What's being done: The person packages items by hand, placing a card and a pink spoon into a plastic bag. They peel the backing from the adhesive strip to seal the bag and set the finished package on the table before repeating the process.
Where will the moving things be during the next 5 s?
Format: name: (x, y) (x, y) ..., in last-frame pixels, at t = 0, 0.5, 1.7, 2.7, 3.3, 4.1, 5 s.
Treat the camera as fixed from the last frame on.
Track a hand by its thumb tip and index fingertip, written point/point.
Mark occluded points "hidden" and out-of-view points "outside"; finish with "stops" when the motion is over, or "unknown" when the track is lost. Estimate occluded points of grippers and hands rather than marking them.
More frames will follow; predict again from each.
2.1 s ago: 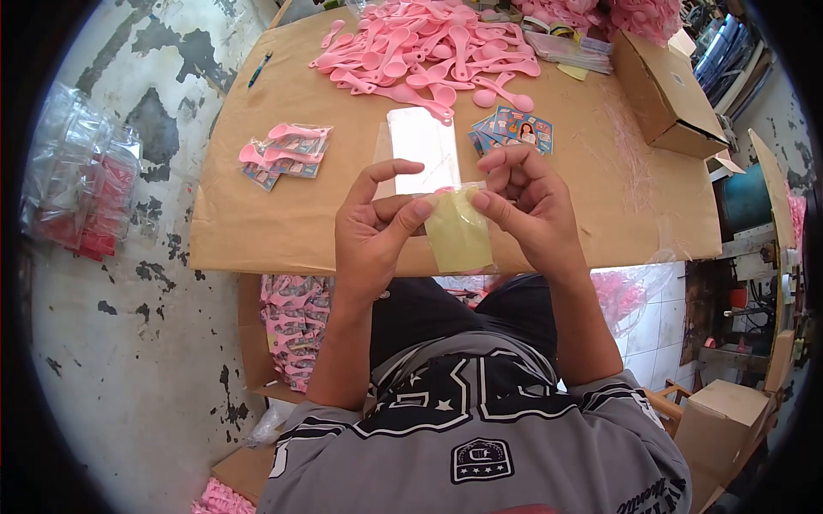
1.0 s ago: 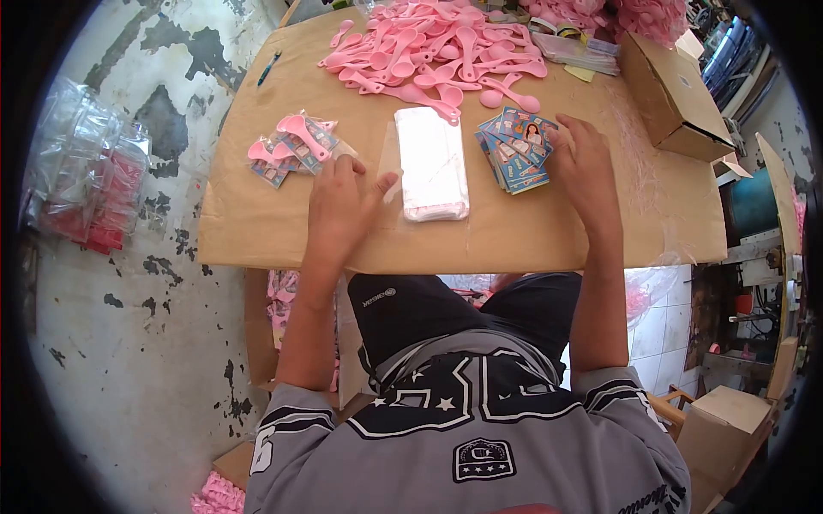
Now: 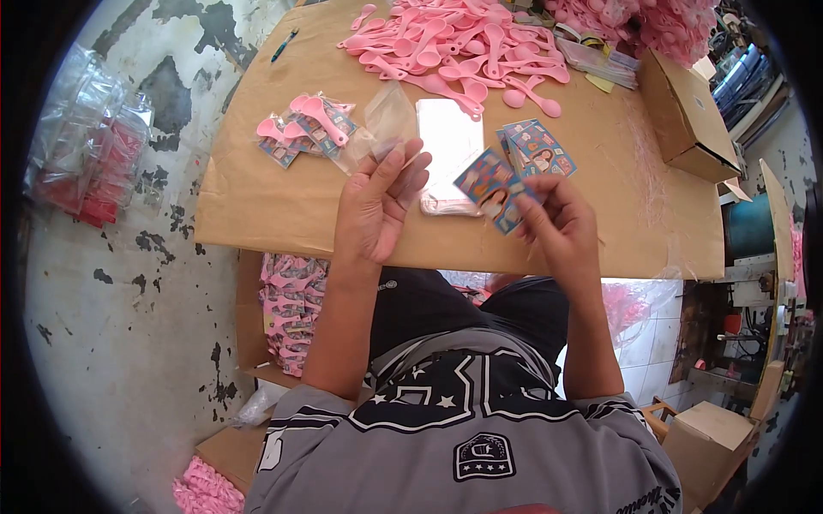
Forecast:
clear plastic bag: (392, 128) (428, 159) (476, 191) (435, 196) (378, 188) (357, 170) (439, 188)
blue illustrated card: (494, 189) (501, 191) (466, 181) (430, 191) (377, 188) (353, 169) (437, 186)
pink plastic spoon: (536, 98) (536, 98) (536, 98) (536, 98) (530, 92) (487, 194) (432, 172)
left hand: (392, 154)/(397, 142) (433, 155)/(430, 141) (486, 183)/(482, 152) (428, 167)/(447, 134) (351, 153)/(370, 137) (304, 151)/(328, 123) (417, 151)/(448, 135)
right hand: (525, 199)/(525, 187) (527, 203)/(526, 192) (506, 190)/(502, 186) (460, 216)/(477, 203) (518, 83)/(523, 75) (528, 199)/(534, 191) (461, 220)/(492, 182)

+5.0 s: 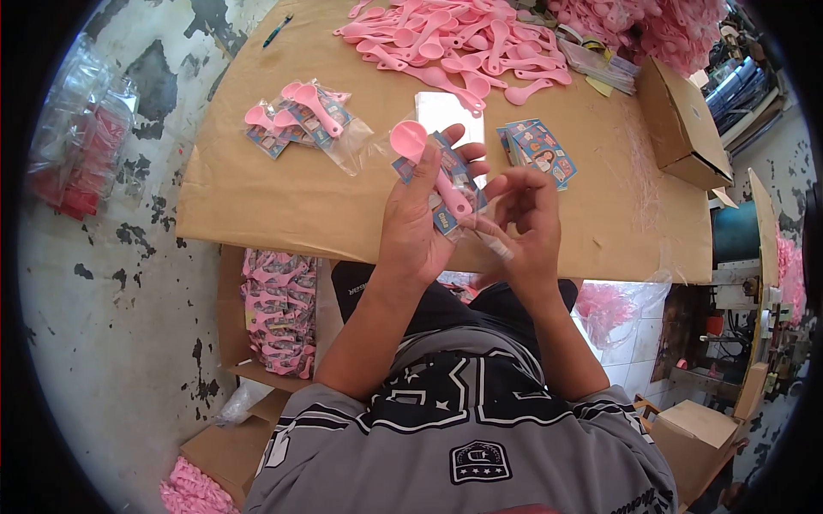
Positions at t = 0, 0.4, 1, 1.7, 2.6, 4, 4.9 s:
clear plastic bag: (444, 186) (429, 190) (493, 216) (493, 226) (475, 215) (481, 223) (299, 115)
blue illustrated card: (442, 184) (423, 187) (492, 221) (492, 235) (475, 217) (480, 224) (305, 122)
pink plastic spoon: (432, 168) (415, 169) (476, 266) hidden (469, 257) hidden (299, 107)
left hand: (423, 146)/(454, 131) (407, 140)/(444, 125) (477, 190)/(483, 154) (498, 221)/(494, 153) (478, 195)/(481, 170) (449, 216)/(448, 177) (324, 158)/(340, 132)
right hand: (465, 221)/(499, 182) (506, 226)/(495, 183) (503, 221)/(524, 154) (518, 170)/(523, 150) (632, 165)/(641, 135) (534, 201)/(537, 168) (586, 160)/(593, 143)

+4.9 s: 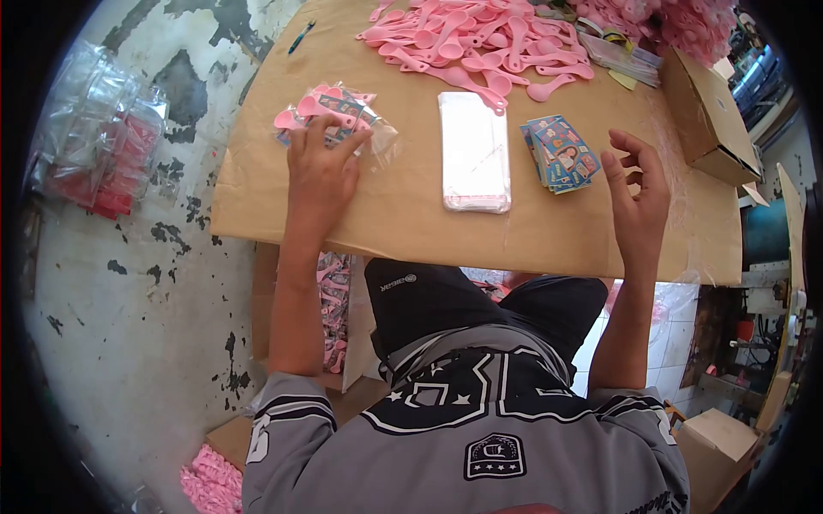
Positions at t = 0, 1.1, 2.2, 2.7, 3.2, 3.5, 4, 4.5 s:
packaged pink spoon with card: (360, 126) (337, 117) (477, 205) (484, 210) (474, 227) (470, 226) (476, 216) (342, 113)
blue illustrated card: (331, 126) hidden (313, 134) (313, 134) (313, 134) (313, 134) (313, 134) hidden
left hand: (351, 159)/(364, 134) (343, 130)/(352, 113) (453, 164)/(458, 144) (463, 173)/(465, 155) (434, 199)/(440, 187) (437, 185)/(438, 157) (456, 214)/(459, 175) (334, 139)/(341, 116)
right hand: (605, 155)/(613, 138) (580, 165)/(576, 149) (493, 168)/(487, 165) (513, 172)/(502, 164) (512, 188)/(499, 194) (501, 198)/(494, 174) (501, 194)/(508, 132) (577, 170)/(579, 149)

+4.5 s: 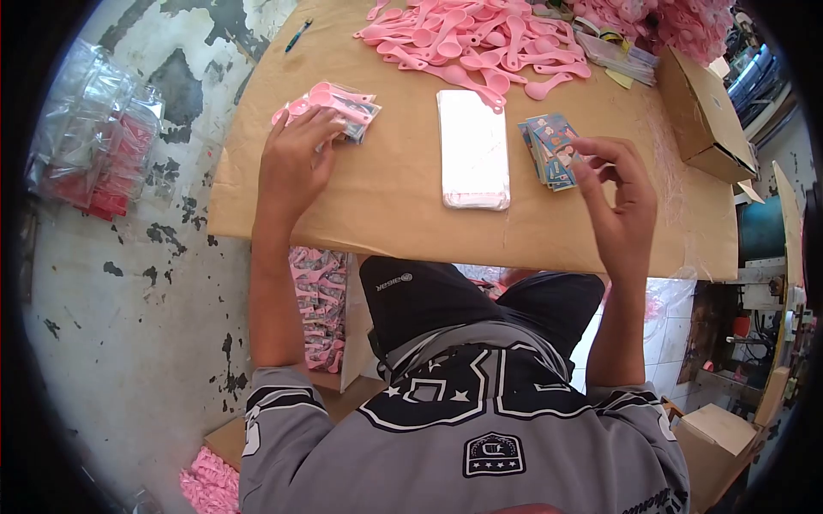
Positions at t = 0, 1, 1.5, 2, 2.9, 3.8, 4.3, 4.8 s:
packaged pink spoon with card: (341, 111) (324, 98) stops
clear plastic bag: (473, 148) (489, 148) (488, 148) (447, 141) (496, 156) (467, 195) (429, 178) (401, 173)
blue illustrated card: (553, 144) (607, 134) (610, 141) (573, 163) (512, 189) (461, 183) (439, 175) (407, 172)
left hand: (333, 137)/(341, 113) (446, 149)/(423, 162) (430, 135)/(424, 150) (415, 138)/(426, 127) (479, 164)/(486, 145) (445, 160)/(411, 93) (432, 146)/(439, 109) (368, 137)/(394, 121)
right hand: (576, 167)/(578, 146) (619, 146)/(615, 153) (625, 155)/(618, 161) (591, 180)/(582, 177) (533, 198)/(527, 189) (486, 206)/(488, 206) (469, 201)/(492, 180) (576, 87)/(563, 71)

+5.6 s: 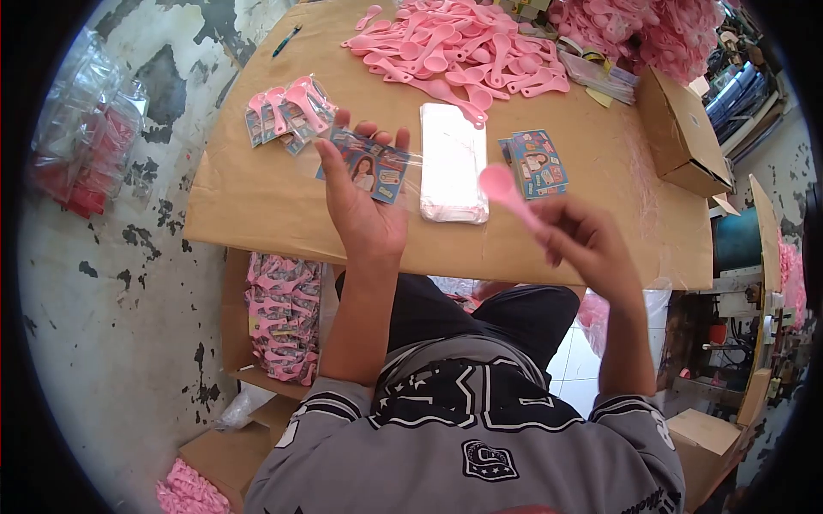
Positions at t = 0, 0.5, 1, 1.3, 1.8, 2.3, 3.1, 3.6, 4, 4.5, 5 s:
clear plastic bag: (365, 166) (382, 179) (420, 191) (465, 200) (450, 205) (467, 228) (496, 244) (499, 256) (479, 240) (495, 242) (494, 256)
blue illustrated card: (365, 166) (382, 179) (419, 186) (460, 198) (446, 202) (461, 219) (493, 252) (497, 264) (479, 241) (495, 244) (493, 256)
pink plastic spoon: (512, 200) (465, 209) (438, 201) (446, 185) (434, 185) (452, 199) hidden hidden (468, 278) (489, 281) (491, 298)
left hand: (314, 147)/(344, 114) (336, 158)/(366, 123) (378, 162)/(406, 130) (430, 166)/(461, 143) (435, 163)/(463, 139) (451, 176)/(485, 160) (498, 229)/(488, 171) (502, 254)/(501, 194) (480, 220)/(483, 194) (464, 219)/(472, 201) (458, 239)/(458, 217)
right hand: (540, 228)/(530, 209) (516, 229)/(514, 217) (506, 240)/(507, 231) (498, 231)/(520, 214) (490, 255)/(497, 217) (490, 244)/(470, 228) (532, 202)/(545, 177) (556, 191)/(560, 179) (585, 207)/(579, 198) (528, 215)/(517, 210) (521, 243)/(521, 234)

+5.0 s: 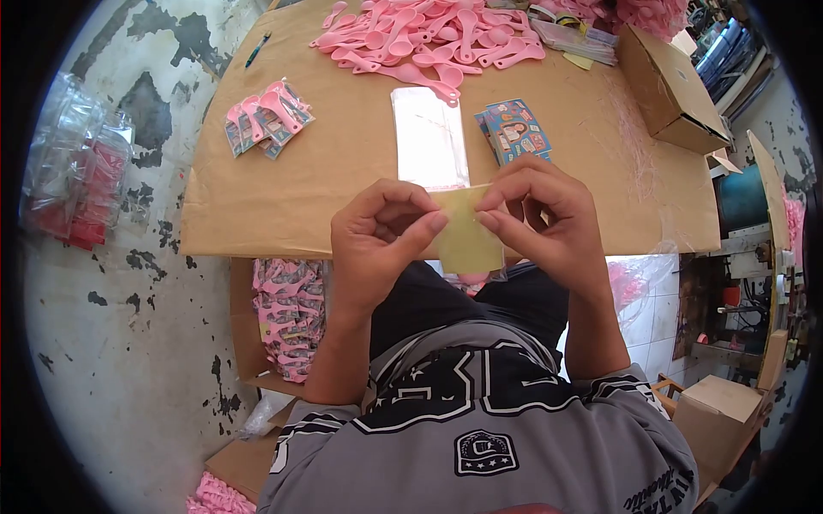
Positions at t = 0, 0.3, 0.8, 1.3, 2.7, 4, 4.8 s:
clear plastic bag: (468, 231) (460, 216) (292, 119) stops
blue illustrated card: (468, 231) (460, 216) (296, 123) stops
pink plastic spoon: (472, 276) (393, 204) (291, 114) stops
clear plastic bag: hidden hidden (430, 142) (421, 138) (422, 147) (462, 166) (456, 192)
blue illustrated card: (517, 131) (517, 131) (517, 131) (533, 121) (475, 164) (471, 156) (445, 184)
left hand: (429, 218)/(427, 196) (439, 229)/(437, 185) (286, 129)/(285, 105) (403, 148)/(390, 155) (419, 147)/(420, 127) (465, 162)/(462, 141) (424, 141)/(413, 92)
right hand: (495, 214)/(493, 206) (490, 198)/(509, 175) (580, 134)/(585, 128) (537, 132)/(542, 139) (488, 179)/(482, 176) (506, 172)/(502, 163) (473, 190)/(482, 189)

